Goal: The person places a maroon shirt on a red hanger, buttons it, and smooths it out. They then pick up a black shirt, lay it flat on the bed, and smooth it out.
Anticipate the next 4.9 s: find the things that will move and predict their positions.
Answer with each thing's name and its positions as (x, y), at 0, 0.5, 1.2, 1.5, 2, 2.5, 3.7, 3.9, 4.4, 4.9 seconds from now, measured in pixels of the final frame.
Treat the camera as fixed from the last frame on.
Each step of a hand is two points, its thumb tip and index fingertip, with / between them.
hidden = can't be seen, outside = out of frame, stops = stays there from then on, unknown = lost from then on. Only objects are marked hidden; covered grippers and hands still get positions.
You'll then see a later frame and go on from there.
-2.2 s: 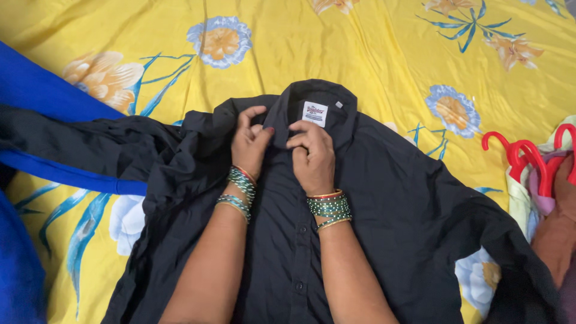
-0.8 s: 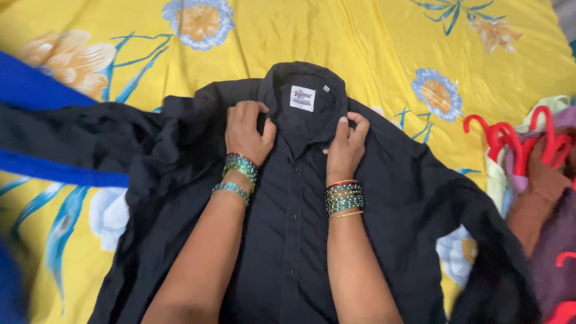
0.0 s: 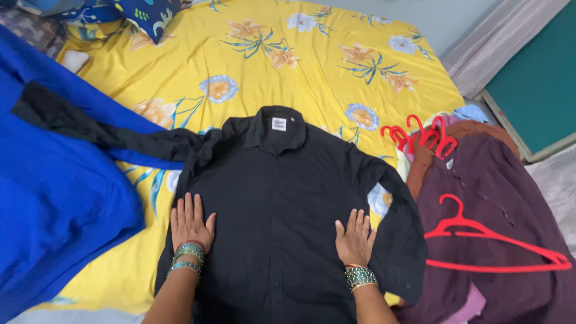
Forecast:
black button-up shirt: (276, 229) (275, 234) (265, 228) (273, 223) (278, 241) (267, 230) (272, 237) (271, 237) (250, 232) (255, 226)
left hand: (214, 214)/(196, 194) (198, 278)/(183, 254) (187, 273)/(175, 249) (165, 275)/(140, 262) (141, 292)/(141, 286) (141, 298)/(143, 286) (340, 265)/(331, 242) (342, 265)/(331, 241) (353, 256)/(341, 234) (344, 250)/(342, 240)
right hand: (337, 223)/(355, 210) (330, 284)/(344, 259) (345, 307)/(367, 291) (360, 308)/(363, 292) (381, 312)/(369, 301) outside/(367, 313) outside outside (532, 307)/(538, 301) (485, 295)/(507, 311)

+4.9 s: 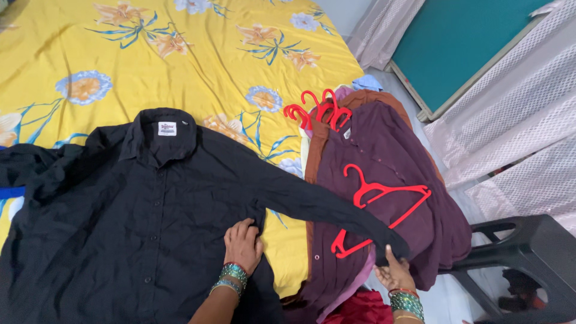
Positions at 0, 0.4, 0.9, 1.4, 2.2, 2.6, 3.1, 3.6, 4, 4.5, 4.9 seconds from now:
black button-up shirt: (155, 236) (159, 239) (145, 248) (149, 239) (170, 254) (170, 264) (189, 261) (212, 277) (210, 267) (213, 244) (204, 251)
left hand: (259, 240)/(257, 230) (258, 247)/(260, 239) (260, 248)/(258, 229) (258, 247)/(260, 231) (267, 265)/(268, 244) (150, 304)/(143, 285) outside/(96, 319) outside (130, 287)/(105, 270) (79, 212)/(89, 208) outside
right hand: (390, 250)/(408, 259) (459, 220)/(479, 222) (304, 214)/(298, 205) (268, 193)/(279, 179) (275, 222)/(287, 204) (279, 245)/(287, 234) (302, 241)/(314, 233) (286, 253)/(293, 229) (217, 290)/(210, 250) (217, 283)/(207, 245) (219, 285)/(209, 248)

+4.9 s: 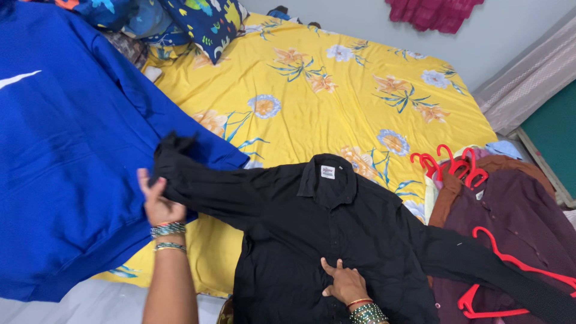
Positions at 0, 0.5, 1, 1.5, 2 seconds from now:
left hand: (165, 183)/(144, 167) (86, 216)/(18, 221) (270, 227)/(262, 212) (236, 218)/(218, 203) (266, 209)/(255, 190)

